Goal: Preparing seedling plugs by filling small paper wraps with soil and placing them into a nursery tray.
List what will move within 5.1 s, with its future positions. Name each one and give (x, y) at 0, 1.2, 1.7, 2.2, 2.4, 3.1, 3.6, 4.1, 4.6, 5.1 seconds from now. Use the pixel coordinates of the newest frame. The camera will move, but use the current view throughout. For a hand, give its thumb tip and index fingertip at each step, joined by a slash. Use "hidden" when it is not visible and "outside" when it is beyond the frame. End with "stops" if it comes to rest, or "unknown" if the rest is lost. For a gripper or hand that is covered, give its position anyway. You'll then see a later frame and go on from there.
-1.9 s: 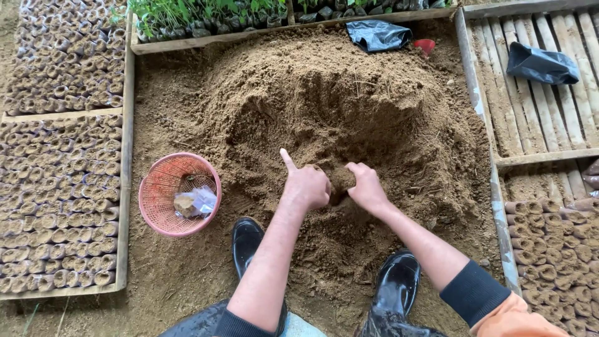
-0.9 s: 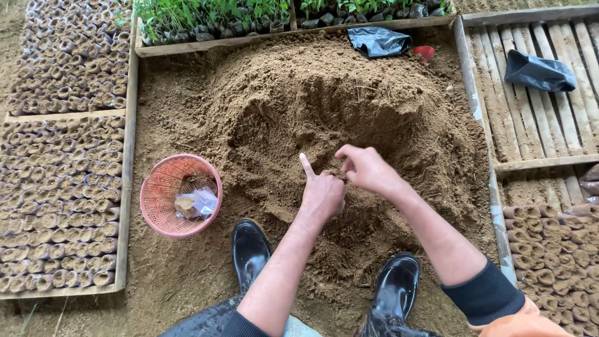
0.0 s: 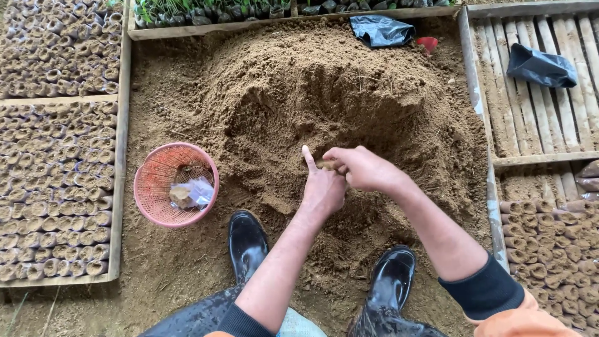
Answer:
right hand: (349, 184)/(325, 165) (345, 181)/(338, 162) (357, 191)/(322, 163) (351, 185)/(347, 156) (344, 183)/(340, 167) (350, 183)/(325, 162) (349, 184)/(341, 173) (336, 173)/(330, 165) (340, 172)/(333, 173) (348, 180)/(335, 184)

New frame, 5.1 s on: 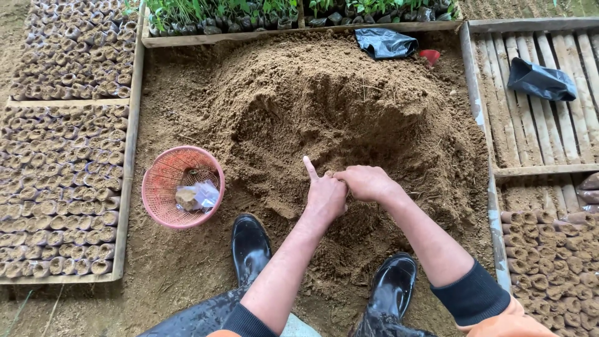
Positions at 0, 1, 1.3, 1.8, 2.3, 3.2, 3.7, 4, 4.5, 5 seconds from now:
small soil-filled seedling wrap: (330, 174) (335, 172) (337, 170) (341, 166) (345, 161) (353, 160) (342, 163) (332, 163) stops
left hand: (342, 204)/(341, 190) (339, 195)/(342, 190) (344, 200)/(346, 185) (347, 190)/(344, 186) (322, 153)/(328, 170) (339, 146)/(358, 156) (328, 149)/(346, 155) (318, 148)/(335, 153) (315, 150)/(333, 154) (324, 152)/(334, 156)
right hand: (351, 186)/(338, 189) (346, 184)/(339, 165) (355, 193)/(326, 165) (347, 190)/(327, 160) (353, 163)/(347, 149) (366, 150)/(364, 138) (349, 159)/(349, 158) (336, 165)/(335, 155) (351, 148)/(350, 154) (442, 177)/(437, 160)

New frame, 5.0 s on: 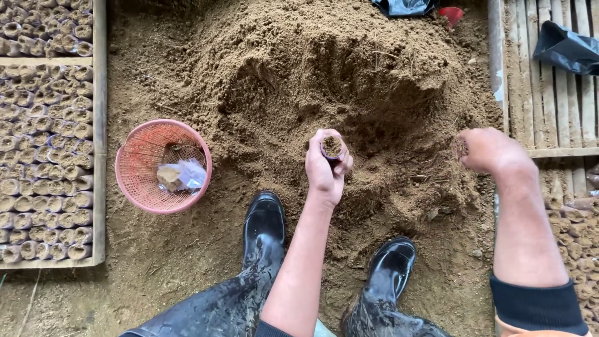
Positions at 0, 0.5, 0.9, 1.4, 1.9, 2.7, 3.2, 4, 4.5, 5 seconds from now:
small soil-filled seedling wrap: (331, 149) (317, 147) (334, 153) (345, 151) (330, 150) (326, 153) (342, 155) (333, 157) (340, 162) (340, 157)
left hand: (325, 132)/(337, 138) (309, 134)/(320, 134) (326, 138)/(341, 143) (336, 138)/(350, 140) (323, 136)/(337, 139) (324, 143)/(330, 147) (336, 140)/(346, 146) (331, 143)/(342, 150) (337, 148)/(344, 151) (337, 143)/(344, 149)
right hand: (455, 163)/(450, 142) (347, 173)/(340, 167) (374, 135)/(372, 127) (371, 132)/(354, 128) (373, 140)/(353, 127) (378, 140)/(373, 131) (352, 143)/(343, 135) (352, 172)/(347, 169) (361, 148)/(351, 142) (372, 157)/(334, 135)

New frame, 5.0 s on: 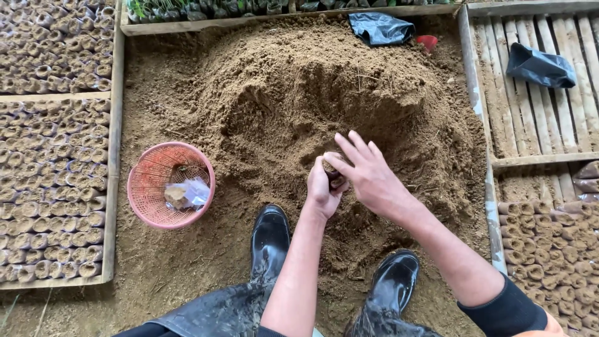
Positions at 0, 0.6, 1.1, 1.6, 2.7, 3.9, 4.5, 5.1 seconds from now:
small soil-filled seedling wrap: (332, 168) (326, 166) (324, 170) (311, 168) (331, 165) (316, 166) (324, 168) (322, 169)
left hand: (329, 156)/(335, 161) (320, 151)/(332, 159) (321, 152)/(334, 163) (309, 156)/(320, 161) (326, 155)/(339, 161) (310, 155)/(319, 158) (313, 156)/(328, 159) (316, 152)/(327, 158)
right hand: (361, 166)/(324, 148) (352, 176)/(316, 165) (354, 174)/(321, 157) (345, 174)/(338, 169) (328, 194)/(325, 161) (373, 146)/(365, 140) (343, 174)/(333, 146) (334, 179)/(318, 156)

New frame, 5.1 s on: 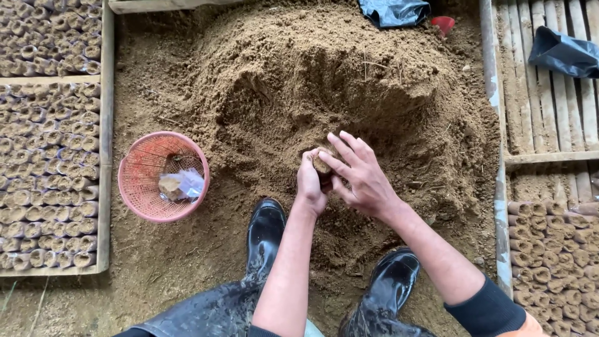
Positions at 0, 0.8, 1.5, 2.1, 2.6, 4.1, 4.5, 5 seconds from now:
small soil-filled seedling wrap: (322, 164) (322, 165) (322, 165) (325, 167) (324, 168) (315, 170) (300, 161) (313, 163)
left hand: (316, 146)/(328, 153) (310, 150)/(327, 161) (310, 149)/(328, 160) (315, 150)/(329, 158) (313, 151)/(329, 158) (308, 151)/(325, 160) (294, 147)/(309, 153) (306, 150)/(319, 155)
right hand: (334, 177)/(318, 153) (349, 153)/(345, 151) (349, 170)/(315, 161) (330, 160)/(327, 156) (364, 144)/(365, 129) (355, 173)/(336, 150) (353, 171)/(344, 165) (376, 141)/(353, 132)

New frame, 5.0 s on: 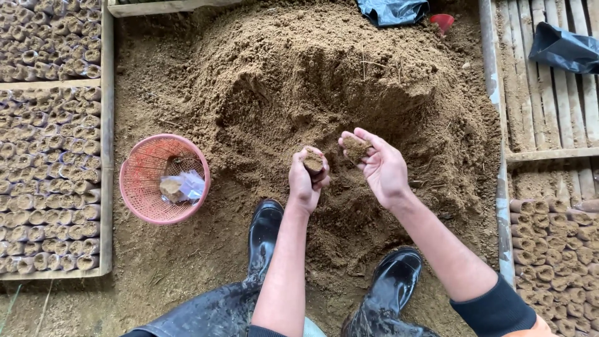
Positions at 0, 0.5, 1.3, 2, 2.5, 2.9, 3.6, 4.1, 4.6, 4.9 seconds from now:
small soil-filled seedling wrap: (314, 163) (325, 163) (322, 167) (323, 168) (291, 162) (302, 161) (329, 162) stops
left hand: (306, 150)/(319, 154) (317, 148)/(330, 156) (315, 152)/(330, 162) (315, 154)/(330, 162) (283, 149)/(300, 151) (293, 150)/(309, 152) (318, 150)/(335, 154) stops
right hand: (376, 140)/(353, 131) (330, 181)/(320, 150) (318, 188)/(317, 160) (320, 188)/(317, 162) (345, 183)/(343, 168) (384, 136)/(362, 134) (348, 167)/(347, 135) (327, 180)/(320, 158) (326, 180)/(319, 165) (326, 179)/(324, 158)

